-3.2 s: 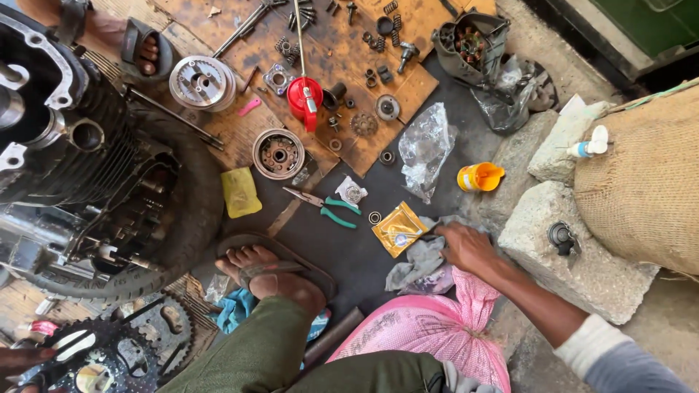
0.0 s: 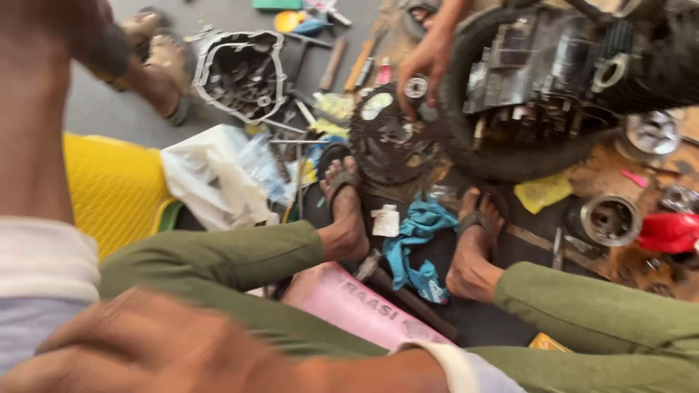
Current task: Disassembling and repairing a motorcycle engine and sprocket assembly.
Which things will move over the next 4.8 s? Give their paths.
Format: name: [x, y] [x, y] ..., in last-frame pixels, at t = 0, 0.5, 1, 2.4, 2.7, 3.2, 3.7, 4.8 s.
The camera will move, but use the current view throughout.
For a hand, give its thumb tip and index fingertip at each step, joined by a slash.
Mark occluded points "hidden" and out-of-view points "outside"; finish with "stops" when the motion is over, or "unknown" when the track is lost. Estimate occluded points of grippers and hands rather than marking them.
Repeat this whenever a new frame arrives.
steel-headed hammer with dark handle: [395, 291] [395, 291] hidden [375, 252] [348, 251] [325, 251] [354, 246] [511, 203]
crumpled turquoise rag: [415, 242] [415, 242] [415, 242] [421, 255] [436, 261] [396, 261] [434, 278] [434, 278]

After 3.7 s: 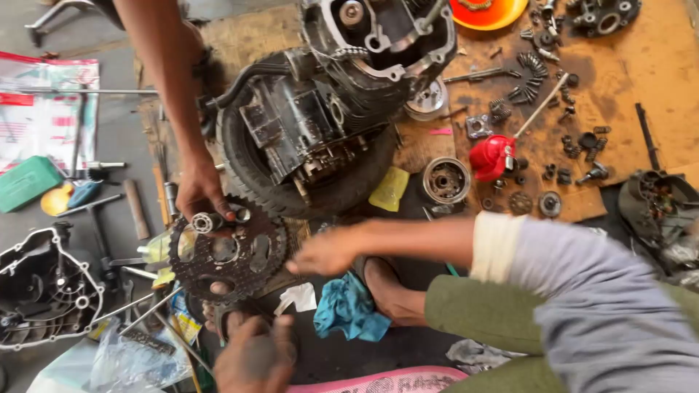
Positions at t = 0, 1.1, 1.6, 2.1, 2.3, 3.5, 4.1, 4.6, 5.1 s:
steel-headed hammer with dark handle: [260, 351] [319, 236] [311, 233] [311, 238] [319, 242] [378, 228] [365, 231] [373, 226] [255, 220]
short camshaft with ball bearing: [202, 223] [202, 223] [202, 223] [202, 223] [202, 223] [211, 235] [225, 226] [228, 223] [234, 223]
right hand: [297, 274]/[317, 274] [393, 299]/[380, 282] [351, 286]/[343, 264] [355, 268]/[355, 244] [344, 276]/[334, 248] [386, 244]/[382, 214] [375, 245]/[380, 226] [353, 241]/[368, 239] [234, 220]/[266, 237]

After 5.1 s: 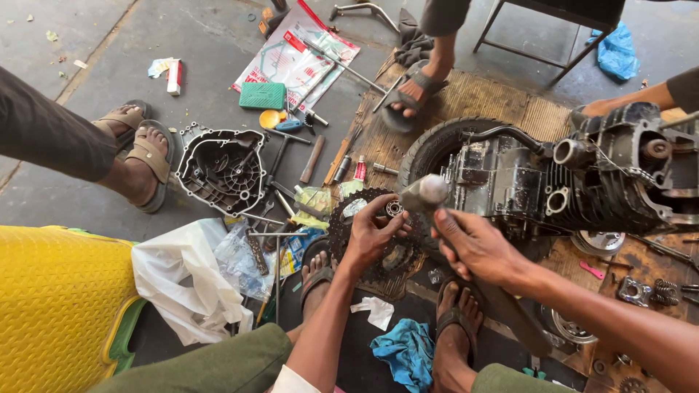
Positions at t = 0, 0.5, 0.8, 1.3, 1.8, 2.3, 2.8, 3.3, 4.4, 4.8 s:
steel-headed hammer with dark handle: [453, 227] [433, 224] [429, 225] [427, 225] [426, 219] [424, 223] [431, 216] [427, 222] stops
left hand: [405, 216]/[399, 197] [407, 220]/[403, 197] [403, 221]/[404, 199] [401, 222]/[400, 199] [404, 220]/[402, 200] [400, 217]/[398, 194] [403, 217]/[399, 202] [401, 220]/[398, 195] [401, 222]/[399, 211] [401, 221]/[400, 205]
right hand: [440, 215]/[438, 244] [418, 222]/[429, 238] [412, 223]/[426, 240] [411, 221]/[427, 242] [411, 215]/[424, 234] [407, 218]/[416, 235] [413, 210]/[420, 230] [409, 216]/[418, 237] [408, 209]/[414, 222] [414, 219]/[410, 227]

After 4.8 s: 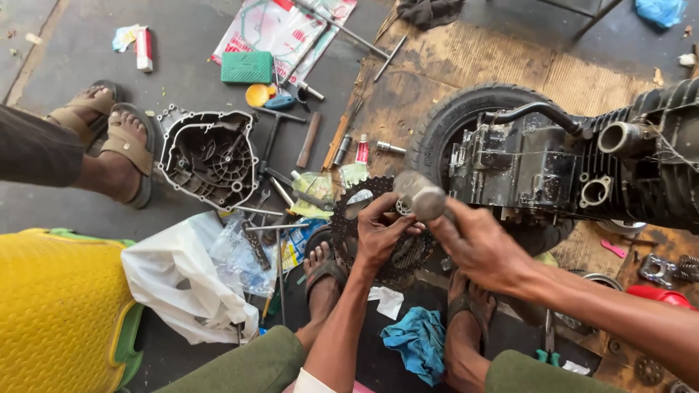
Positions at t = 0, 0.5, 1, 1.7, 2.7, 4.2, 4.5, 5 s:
steel-headed hammer with dark handle: [448, 221] [439, 224] [440, 223] [437, 221] [438, 224] stops
right hand: [432, 220]/[425, 224] [423, 221]/[425, 237] [423, 220]/[431, 237] [420, 216]/[433, 241] [421, 221]/[434, 243] [420, 228]/[436, 251] [418, 225]/[423, 230] [419, 224]/[433, 239]

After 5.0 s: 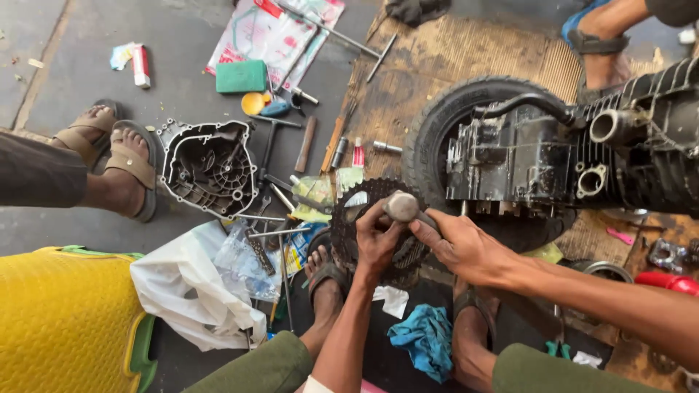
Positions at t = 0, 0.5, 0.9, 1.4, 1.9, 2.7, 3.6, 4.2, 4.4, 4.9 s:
steel-headed hammer with dark handle: [429, 227] [432, 223] [435, 231] [482, 246] [508, 279] [539, 277] [534, 272] [532, 275] stops
short camshaft with ball bearing: hidden [395, 213] [394, 210] [392, 208] [401, 208] [434, 239] [434, 239] hidden hidden hidden
large dark steel socket: hidden hidden [486, 57] [486, 57] [486, 57] [457, 125] [408, 196] [409, 222] [415, 218] [409, 214]
left hand: [406, 214]/[402, 195] [407, 216]/[406, 200] [405, 219]/[406, 199] [407, 215]/[404, 194] [418, 225]/[403, 186] [444, 97]/[429, 88] [407, 209]/[404, 164] [416, 239]/[419, 200] [414, 239]/[419, 196] [411, 232]/[407, 193]
right hand: [413, 225]/[430, 239] [416, 220]/[433, 236] [415, 230]/[423, 234] [463, 266]/[475, 260] [509, 297]/[511, 265] [557, 296]/[558, 287] [553, 292]/[549, 279] [551, 293]/[550, 277] [552, 292]/[552, 280] [545, 298]/[544, 282]

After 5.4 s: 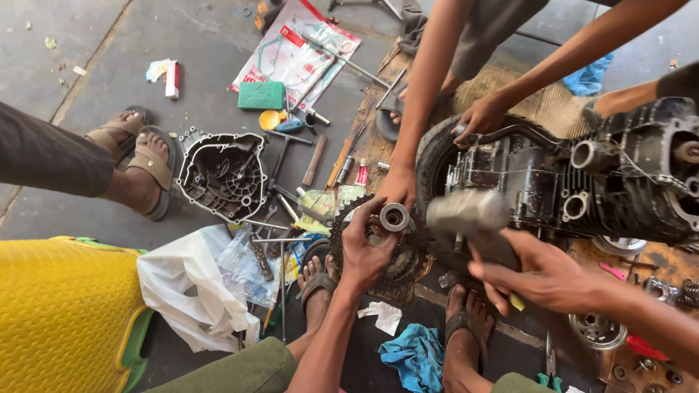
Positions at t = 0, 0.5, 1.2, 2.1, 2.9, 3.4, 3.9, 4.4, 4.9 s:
steel-headed hammer with dark handle: [491, 246] [437, 228] [419, 223] [427, 216] [418, 214] [415, 209] [412, 216] [410, 225] [414, 226]
large dark steel socket: [394, 217] [392, 214] [373, 230] hidden [389, 218] [391, 220] hidden hidden hidden
left hand: [396, 229]/[383, 198] [391, 223]/[383, 198] [391, 223]/[366, 193] [387, 223]/[366, 204] [388, 221]/[371, 198] stops
right hand: [474, 270]/[480, 268] [422, 229]/[435, 247] [410, 237]/[428, 236] [418, 226]/[431, 229] [410, 224]/[426, 231] [404, 220]/[422, 225] [407, 227]/[422, 230] [404, 235]/[430, 243] [410, 236]/[425, 241]

